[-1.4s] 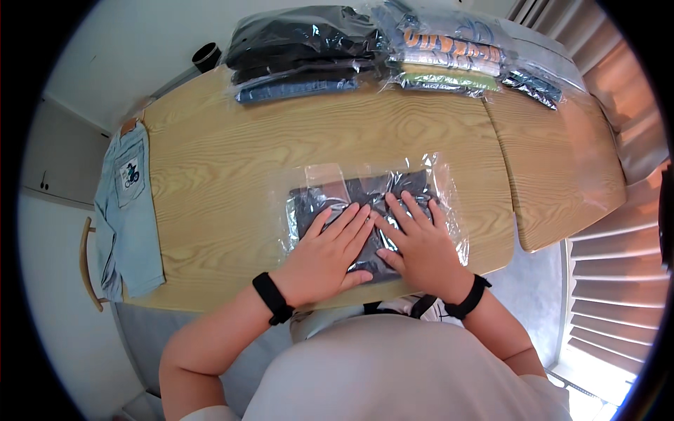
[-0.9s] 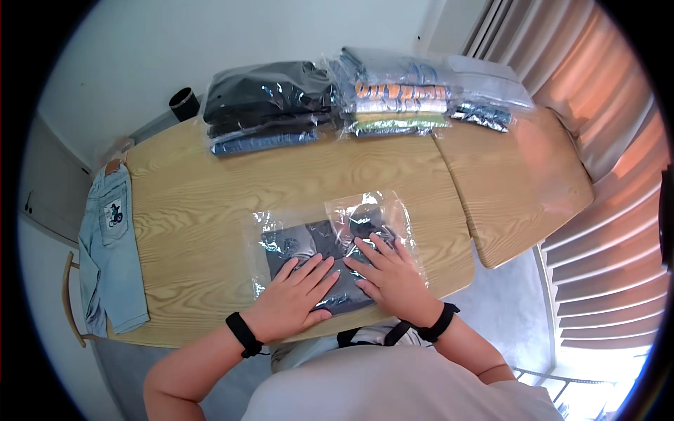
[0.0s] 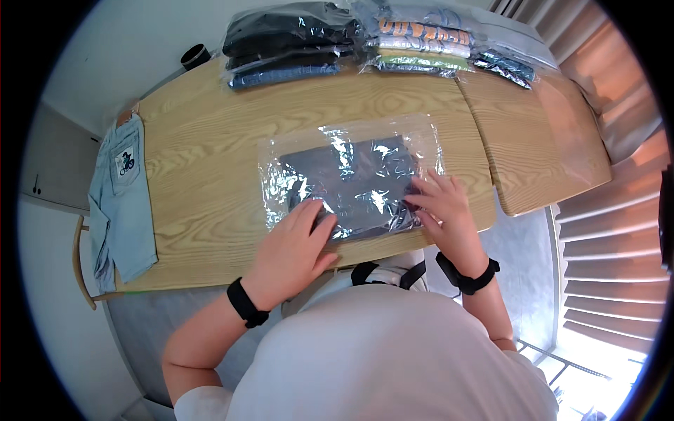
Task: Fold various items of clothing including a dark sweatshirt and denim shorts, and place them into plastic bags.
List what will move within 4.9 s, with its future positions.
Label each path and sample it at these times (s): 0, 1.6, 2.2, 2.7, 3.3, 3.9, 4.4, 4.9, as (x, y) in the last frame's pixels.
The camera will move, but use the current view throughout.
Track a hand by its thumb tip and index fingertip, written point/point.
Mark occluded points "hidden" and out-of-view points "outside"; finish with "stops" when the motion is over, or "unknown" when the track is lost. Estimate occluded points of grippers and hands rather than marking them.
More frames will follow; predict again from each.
dark folded garment in clear bag: (351, 187) (342, 170) (351, 172) (362, 159) (362, 157) (475, 110) (521, 20) (512, 26)
left hand: (329, 258)/(337, 218) (280, 209)/(273, 171) (282, 179)/(280, 189) (309, 189)/(307, 186) (298, 187)/(295, 189) (293, 219)/(299, 221) (287, 222)/(293, 228) (287, 218)/(295, 224)
right hand: (420, 216)/(412, 195) (400, 187)/(398, 164) (425, 162)/(422, 163) (450, 169)/(441, 175) (404, 169)/(372, 170) (506, 116)/(496, 105) (535, 30)/(532, 29) (526, 35)/(522, 48)

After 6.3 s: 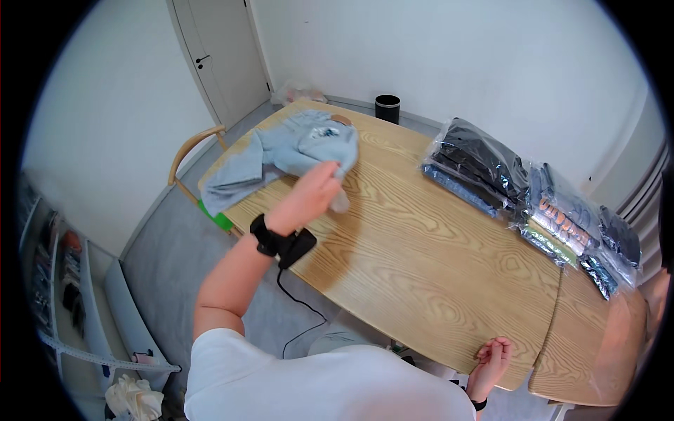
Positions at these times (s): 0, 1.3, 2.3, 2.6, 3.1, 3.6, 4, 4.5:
light blue denim shorts: (311, 147) (311, 209) (212, 127) (271, 128) (531, 356) outside outside outside
left hand: (330, 182)/(336, 167) (310, 181)/(312, 159) (160, 63)/(173, 53) (135, 9)/outside (639, 282)/(643, 321) unknown
right hand: (497, 341)/(498, 339) (316, 208)/(320, 208) (304, 234)/(308, 226) (415, 192)/(394, 191) outside/(564, 409) outside outside outside

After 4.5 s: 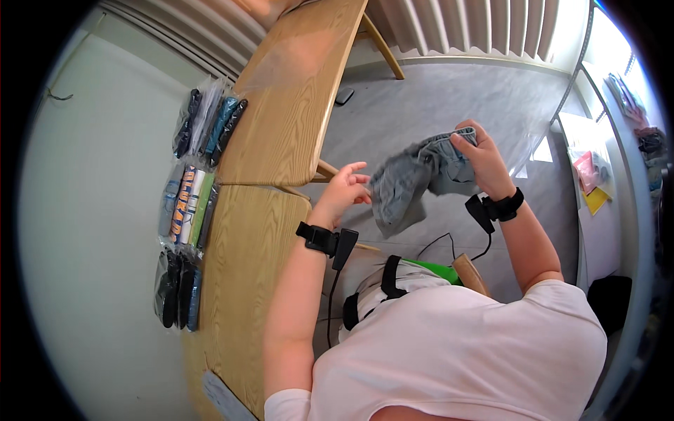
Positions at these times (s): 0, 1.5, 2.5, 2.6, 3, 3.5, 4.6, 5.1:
light blue denim shorts: (421, 177) (400, 166) (402, 235) (399, 228) (379, 178) (392, 185) (360, 180) (276, 261)
left hand: (366, 190)/(364, 166) (331, 142)/(324, 142) (351, 191)/(361, 178) (358, 186)/(365, 176) (332, 162)/(330, 119) (386, 175)/(369, 152) (295, 167)/(295, 141) (152, 323)/(147, 308)
right hand: (454, 136)/(453, 136) (438, 126)/(432, 123) (407, 180)/(387, 179) (391, 184)/(375, 183) (381, 149)/(371, 133) (389, 168)/(390, 150) (438, 210)/(438, 195) (400, 132)/(394, 128)

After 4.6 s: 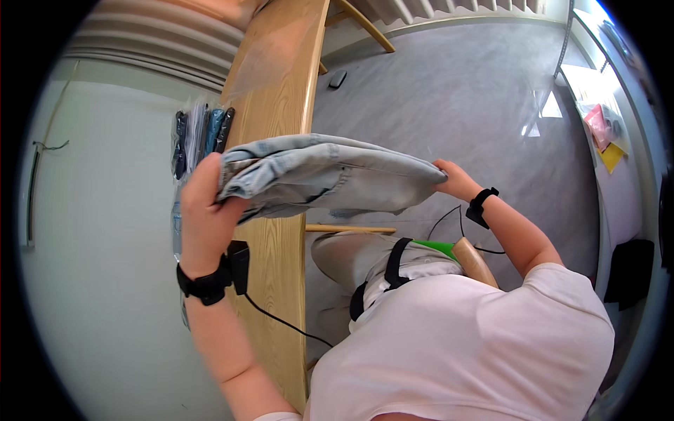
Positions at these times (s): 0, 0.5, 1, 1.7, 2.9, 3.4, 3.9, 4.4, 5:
light blue denim shorts: (332, 174) (258, 265) (245, 291) (244, 303) (248, 304) (248, 301) (253, 299) (256, 295) (247, 300)
left hand: (245, 186)/(237, 164) (171, 330)/(167, 318) (232, 360)/(235, 355) (249, 362)/(234, 360) (271, 335)/(266, 333) (253, 311)/(255, 313) (257, 304)/(264, 311) (259, 305)/(259, 313) (263, 310)/(256, 302)
right hand: (433, 186)/(431, 171) (360, 118)/(356, 115) (224, 186)/(228, 185) (266, 207)/(258, 197) (268, 215)/(263, 216) (258, 217)/(257, 213) (265, 216)/(258, 205) (273, 211)/(269, 196) (236, 222)/(243, 220)

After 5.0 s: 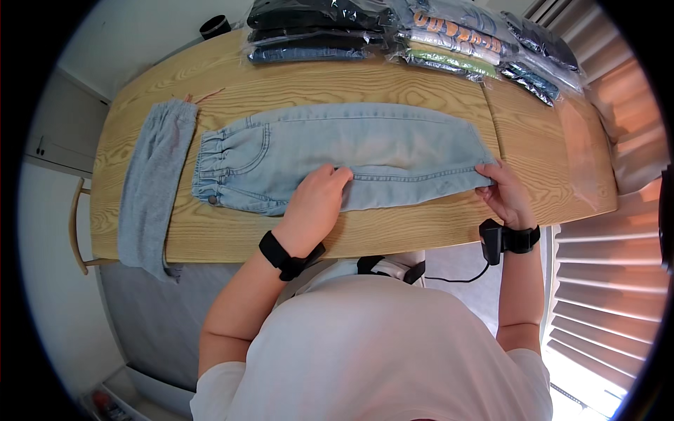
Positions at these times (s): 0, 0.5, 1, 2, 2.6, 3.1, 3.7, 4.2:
light blue denim shorts: (342, 156) (304, 155) (295, 157) (304, 155) (345, 157) (345, 154) (355, 156) (338, 155)
left hand: (337, 191)/(348, 178) (339, 194)/(343, 188) (325, 234)/(339, 218) (215, 130)/(216, 124) (307, 150)/(310, 118) (326, 228)/(356, 191) (330, 221)/(357, 181) (334, 227)/(350, 178)
right hand: (480, 165)/(472, 161) (337, 178)/(338, 137) (337, 184)/(330, 160) (342, 207)/(322, 172) (349, 225)/(338, 209) (370, 156)/(376, 152) (397, 152)/(397, 142) (373, 169)/(379, 130)

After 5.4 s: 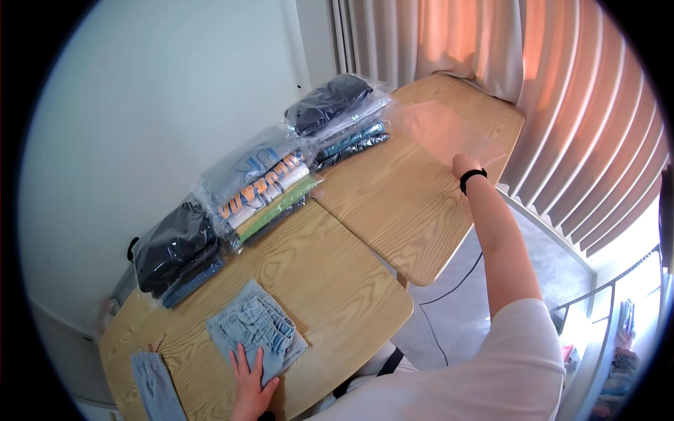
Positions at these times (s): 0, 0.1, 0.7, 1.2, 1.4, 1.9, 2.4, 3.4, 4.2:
light blue denim shorts: (256, 329) (256, 329) (258, 326) (216, 372) (205, 391) (216, 368) (305, 318) hidden (312, 300)
clear plastic bag: (444, 132) (444, 132) (405, 215) (292, 344) (274, 347) (266, 315) (261, 330) (134, 366) (155, 403)
clear plastic bag: (444, 132) (444, 132) (416, 206) (302, 336) (280, 342) (269, 319) (269, 319) (269, 319) (214, 406)
left hand: (275, 383)/(259, 353) (274, 385)/(258, 354) (247, 346)/(232, 331) (211, 387)/(202, 377) (201, 406)/(192, 398) (199, 389)/(191, 367) (236, 322)/(240, 316) (160, 419)/(162, 412) outside/(250, 419)
right hand: (457, 165)/(458, 165) (461, 163)/(461, 162) (405, 256)/(408, 258) (291, 385)/(289, 383) (282, 405)/(283, 399) (252, 321)/(249, 343) (324, 318)/(311, 312) unknown

